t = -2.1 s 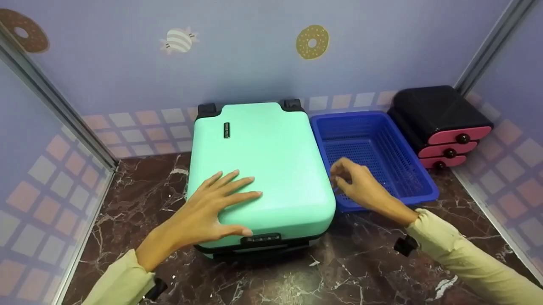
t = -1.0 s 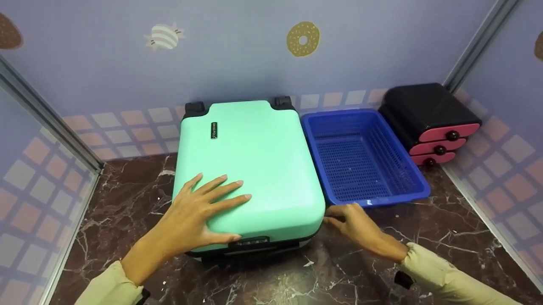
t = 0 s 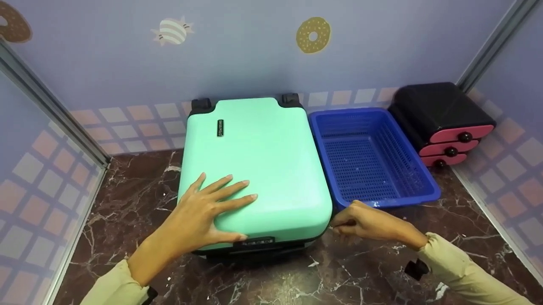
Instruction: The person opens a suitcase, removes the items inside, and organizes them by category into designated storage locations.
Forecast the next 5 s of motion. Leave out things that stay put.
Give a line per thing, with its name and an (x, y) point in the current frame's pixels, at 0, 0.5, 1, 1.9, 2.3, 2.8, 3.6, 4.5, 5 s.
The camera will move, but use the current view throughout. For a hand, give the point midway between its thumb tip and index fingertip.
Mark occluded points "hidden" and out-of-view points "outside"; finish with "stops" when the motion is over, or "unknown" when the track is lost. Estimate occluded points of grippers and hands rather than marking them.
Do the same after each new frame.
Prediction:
right hand: (329, 230) (328, 234) (326, 248) (285, 258) (275, 261) (260, 264) (231, 266) (213, 268) (208, 267)

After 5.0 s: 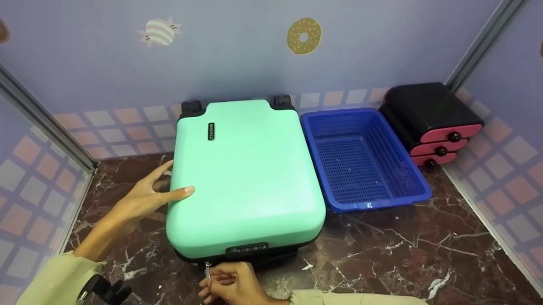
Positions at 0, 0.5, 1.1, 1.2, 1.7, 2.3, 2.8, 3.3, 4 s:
mint green suitcase: (245, 178) (245, 178) (245, 178) (245, 178) (245, 179) (245, 178) (246, 178) (240, 181) (227, 194)
left hand: (178, 170) (179, 169) (179, 170) (177, 170) (178, 170) (187, 123) (192, 115) (188, 120) (162, 141)
right hand: (201, 275) (199, 275) (191, 275) (189, 275) (195, 282) (301, 220) (296, 214) (279, 225) (281, 224)

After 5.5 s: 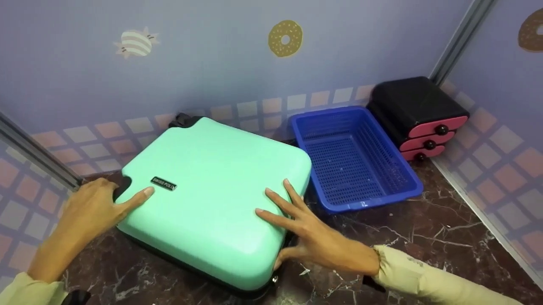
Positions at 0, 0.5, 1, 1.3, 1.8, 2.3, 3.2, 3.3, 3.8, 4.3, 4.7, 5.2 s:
mint green suitcase: (216, 202) (214, 185) (220, 174) stops
left hand: (132, 187) (134, 197) (154, 192) (158, 191) (150, 152) (143, 157) (143, 156) (142, 156) (155, 161) (157, 159) stops
right hand: (263, 234) (279, 199) (273, 179) (277, 173) (270, 173) (281, 168) (301, 194) (299, 192) (301, 188) (304, 196) (305, 206) (283, 220)

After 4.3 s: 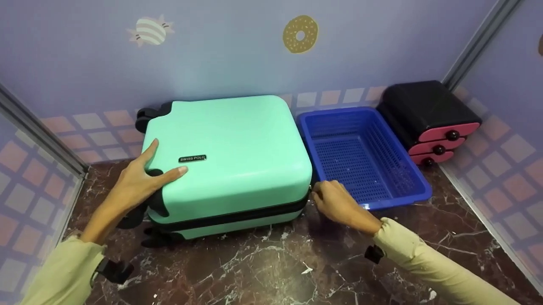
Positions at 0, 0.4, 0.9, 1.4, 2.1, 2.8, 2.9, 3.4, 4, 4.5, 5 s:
left hand: (167, 148) (169, 148) (170, 147) (158, 144) (161, 144) (158, 142) (157, 143) stops
right hand: (311, 194) (311, 204) (288, 217) (282, 212) (252, 220) (211, 229) (203, 231) (193, 233) (175, 235) (169, 237) (172, 238)

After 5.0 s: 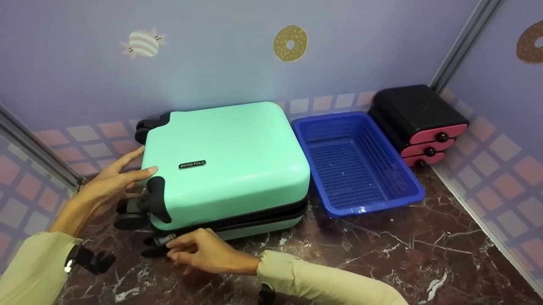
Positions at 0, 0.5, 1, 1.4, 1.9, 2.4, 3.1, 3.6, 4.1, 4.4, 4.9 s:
mint green suitcase: (223, 172) (224, 173) (224, 174) (220, 177) (216, 181) (218, 189) (215, 194) (216, 195) (212, 191) (216, 189) (225, 185)
left hand: (147, 154) (146, 154) (150, 157) (145, 149) (152, 137) (140, 163) (136, 196) (142, 167) (138, 199) (150, 212) (169, 206)
right hand: (168, 249) (254, 208) (283, 167) (280, 177) (277, 180) (285, 165) (291, 154) (274, 189) (276, 162) (276, 151) (292, 167)

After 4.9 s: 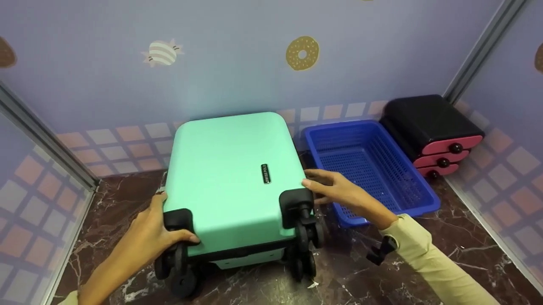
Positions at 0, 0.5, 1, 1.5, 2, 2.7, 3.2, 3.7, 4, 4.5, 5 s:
left hand: (180, 209) (172, 192) (176, 187) (210, 208) (209, 207) (208, 207) (208, 206) (205, 206) (207, 206) stops
right hand: (301, 174) (307, 187) (316, 224) (315, 228) (317, 248) (281, 264) (275, 264) (265, 268) (249, 276) (232, 278) (198, 279)

